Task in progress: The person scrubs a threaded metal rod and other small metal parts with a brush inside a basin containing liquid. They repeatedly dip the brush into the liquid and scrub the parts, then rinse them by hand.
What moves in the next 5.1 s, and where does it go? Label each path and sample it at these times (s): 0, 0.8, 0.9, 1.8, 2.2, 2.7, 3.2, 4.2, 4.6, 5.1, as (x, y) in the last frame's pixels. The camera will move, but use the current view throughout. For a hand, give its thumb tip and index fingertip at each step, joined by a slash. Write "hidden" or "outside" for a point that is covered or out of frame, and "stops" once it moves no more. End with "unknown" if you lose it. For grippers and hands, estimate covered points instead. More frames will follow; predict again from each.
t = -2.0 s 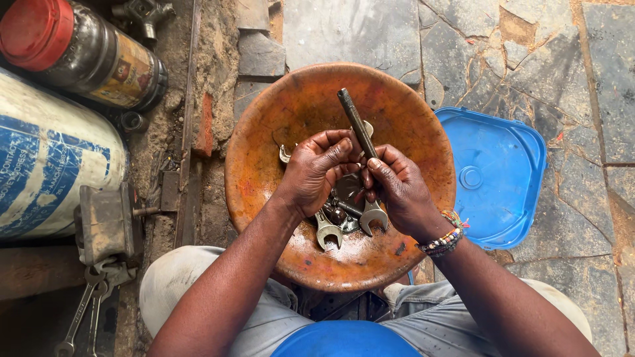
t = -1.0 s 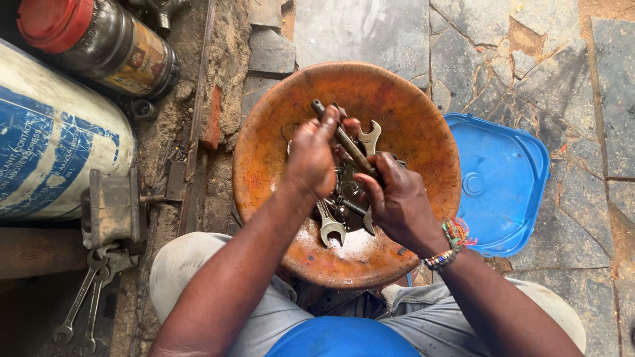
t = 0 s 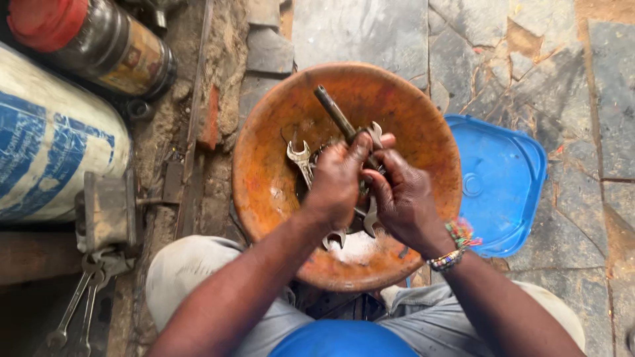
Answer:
long threaded metal bolt: (352, 137) (353, 140) (354, 149) (362, 138) (356, 135) (354, 143) (353, 150) (358, 145) (355, 128) (359, 136)
small brown piece of sandpaper: (369, 137) (360, 126) (347, 124) (377, 141) (378, 138) (357, 125) (339, 118) (353, 124) (364, 117) (376, 144)
left hand: (363, 135)/(383, 137) (349, 126)/(372, 130) (343, 121)/(364, 126) (372, 134)/(389, 130) (355, 138)/(379, 138) (349, 131)/(375, 128) (331, 122)/(345, 123) (352, 122)/(376, 128) (356, 128)/(381, 133) (370, 140)/(395, 143)
right hand: (370, 172)/(372, 162) (370, 180)/(382, 160) (370, 188)/(380, 171) (378, 185)/(386, 163) (410, 157)/(380, 180) (389, 181)/(374, 191) (380, 189)/(391, 166) (376, 187)/(392, 171) (387, 160)/(374, 175) (366, 183)/(381, 163)

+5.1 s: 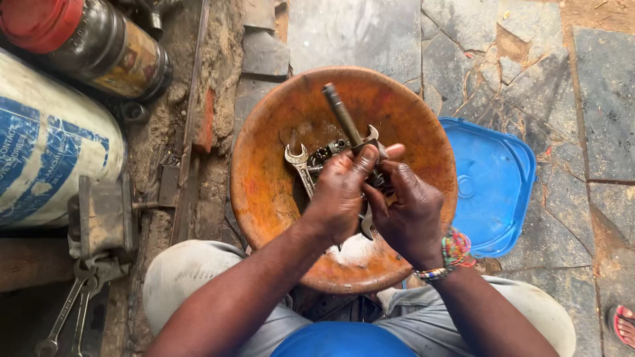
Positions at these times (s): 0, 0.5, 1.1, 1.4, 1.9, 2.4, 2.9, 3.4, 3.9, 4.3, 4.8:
long threaded metal bolt: (356, 140) (352, 153) (353, 145) (352, 140) (347, 147) (354, 152) (352, 137) (349, 147) (351, 152) (348, 149) (348, 145)
small brown piece of sandpaper: (373, 148) (342, 125) (379, 154) (376, 149) (348, 132) (347, 127) (375, 147) (359, 139) (349, 133) (340, 126) (375, 151)
left hand: (367, 144)/(391, 147) (339, 135)/(361, 133) (359, 150)/(381, 149) (367, 145)/(386, 145) (347, 138)/(367, 135) (338, 141)/(359, 138) (361, 149)/(382, 147) (355, 143)/(378, 144) (345, 142)/(368, 139) (340, 143)/(361, 134) (366, 154)/(387, 153)
right hand: (364, 186)/(378, 166) (392, 178)/(376, 195) (398, 173)/(374, 196) (397, 165)/(376, 198) (370, 186)/(390, 168) (394, 176)/(375, 198) (378, 175)/(366, 182) (377, 190)/(393, 175) (376, 189)/(391, 171) (377, 182)/(388, 167) (392, 168)/(376, 182)

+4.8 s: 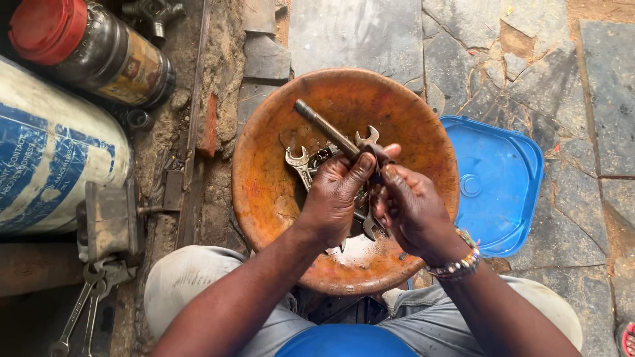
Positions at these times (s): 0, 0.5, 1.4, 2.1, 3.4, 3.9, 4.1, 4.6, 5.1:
long threaded metal bolt: (345, 146) (346, 149) (343, 149) (342, 145) (369, 172) (370, 159) (360, 165) (363, 167) (362, 173)
small brown piece of sandpaper: (373, 152) (340, 126) (340, 126) (369, 155) hidden (368, 150) (360, 154) (365, 133) (364, 140)
left hand: (363, 154)/(385, 153) (338, 138)/(358, 132) (327, 130)/(348, 131) (371, 164)/(391, 164) (354, 160)/(363, 153) (369, 163)/(363, 163) (355, 156)/(365, 160) (351, 133)/(369, 132) (349, 136)/(363, 138)
right hand: (389, 169)/(375, 182) (386, 182)/(384, 196) (382, 176)/(368, 192) (377, 175)/(369, 188) (384, 182)/(378, 201) (376, 171)/(372, 182) (362, 181)/(368, 176) (381, 165)/(364, 185) (354, 197)/(354, 193)

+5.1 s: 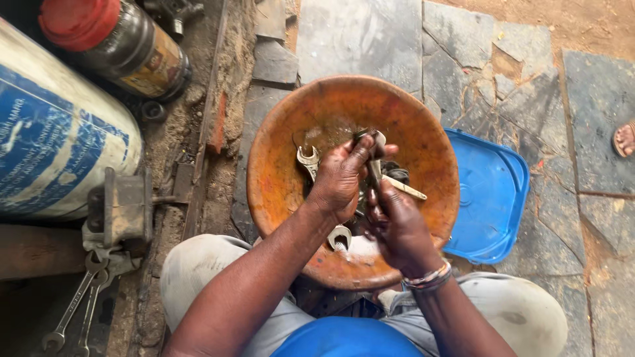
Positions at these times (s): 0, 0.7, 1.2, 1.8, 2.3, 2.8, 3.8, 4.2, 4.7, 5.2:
long threaded metal bolt: (374, 173) (377, 178) (385, 186) (371, 170) (372, 166) (384, 170) (381, 166) (373, 173) stops
small brown piece of sandpaper: (377, 142) (381, 150) (388, 156) (370, 145) (372, 143) (388, 154) (393, 155) (377, 150) stops
left hand: (364, 138)/(376, 141) (369, 146)/(384, 151) (378, 150)/(388, 154) (361, 139)/(376, 148) (357, 138)/(371, 143) (373, 160)/(389, 159) (380, 156)/(396, 160) (360, 143)/(376, 149) stops
right hand: (367, 194)/(365, 192) (386, 189)/(374, 208) (386, 199)/(390, 199) (372, 191)/(385, 192) (376, 186)/(383, 190) (389, 188)/(380, 203) (382, 185)/(375, 194) (375, 192)/(370, 197) (369, 182)/(371, 198) (367, 182)/(364, 203)

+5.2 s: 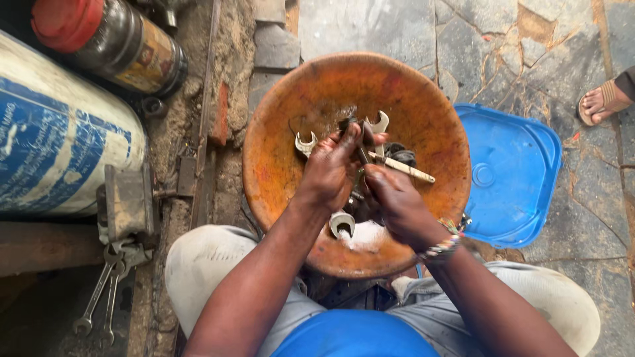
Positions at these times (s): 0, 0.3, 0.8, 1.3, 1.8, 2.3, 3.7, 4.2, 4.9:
long threaded metal bolt: (362, 161) (374, 153) (367, 161) (362, 170) (357, 190) (361, 164) (361, 160) (363, 150) (353, 157)
small brown piece of sandpaper: (366, 133) (378, 134) (371, 149) (370, 152) (368, 171) (360, 136) (362, 135) (365, 126) (352, 122)
left hand: (352, 129)/(369, 136) (362, 131)/(376, 130) (360, 149)/(375, 151) (351, 154)/(365, 155) (331, 183)/(353, 185) (334, 143)/(351, 149) (346, 127)/(362, 128) (353, 125)/(371, 133) (335, 122)/(350, 122)
right hand: (361, 169)/(360, 191) (371, 172)/(363, 176) (367, 176)/(369, 192) (368, 185)/(365, 210) (375, 190)/(373, 218) (387, 176)/(365, 202) (367, 170)/(357, 179) (370, 171)/(373, 166) (372, 179)/(360, 197)

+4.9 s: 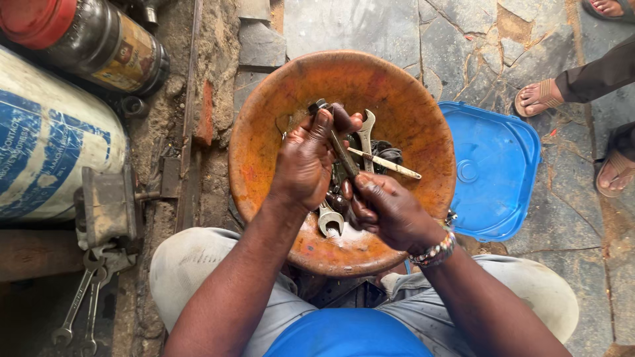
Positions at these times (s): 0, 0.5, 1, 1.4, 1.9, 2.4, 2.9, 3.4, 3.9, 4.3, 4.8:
long threaded metal bolt: (342, 153) (345, 142) (349, 136) (352, 135) (351, 131) (349, 136) (348, 126) (349, 121) (354, 117) (348, 123) (338, 158)
small brown piece of sandpaper: (340, 117) (340, 112) (369, 138) (370, 144) (374, 142) (370, 140) (374, 136) (377, 136) (374, 134) (372, 137) (332, 115)
left hand: (323, 117)/(338, 117) (323, 114)/(341, 120) (356, 129)/(370, 140) (357, 136)/(373, 137) (362, 140)/(383, 146) (360, 139)/(371, 138) (367, 139)/(388, 144) (365, 141)/(381, 144) (359, 130)/(378, 139) (354, 131)/(372, 134) (313, 110)/(329, 107)
right hand: (361, 174)/(350, 193) (363, 172)/(353, 185) (365, 164)/(367, 147) (357, 170)/(357, 177) (374, 155)/(361, 176) (363, 167)/(361, 165) (382, 149)/(367, 172) (378, 147)/(367, 177) (368, 161)/(360, 182) (359, 164)/(356, 174) (365, 177)/(347, 195)

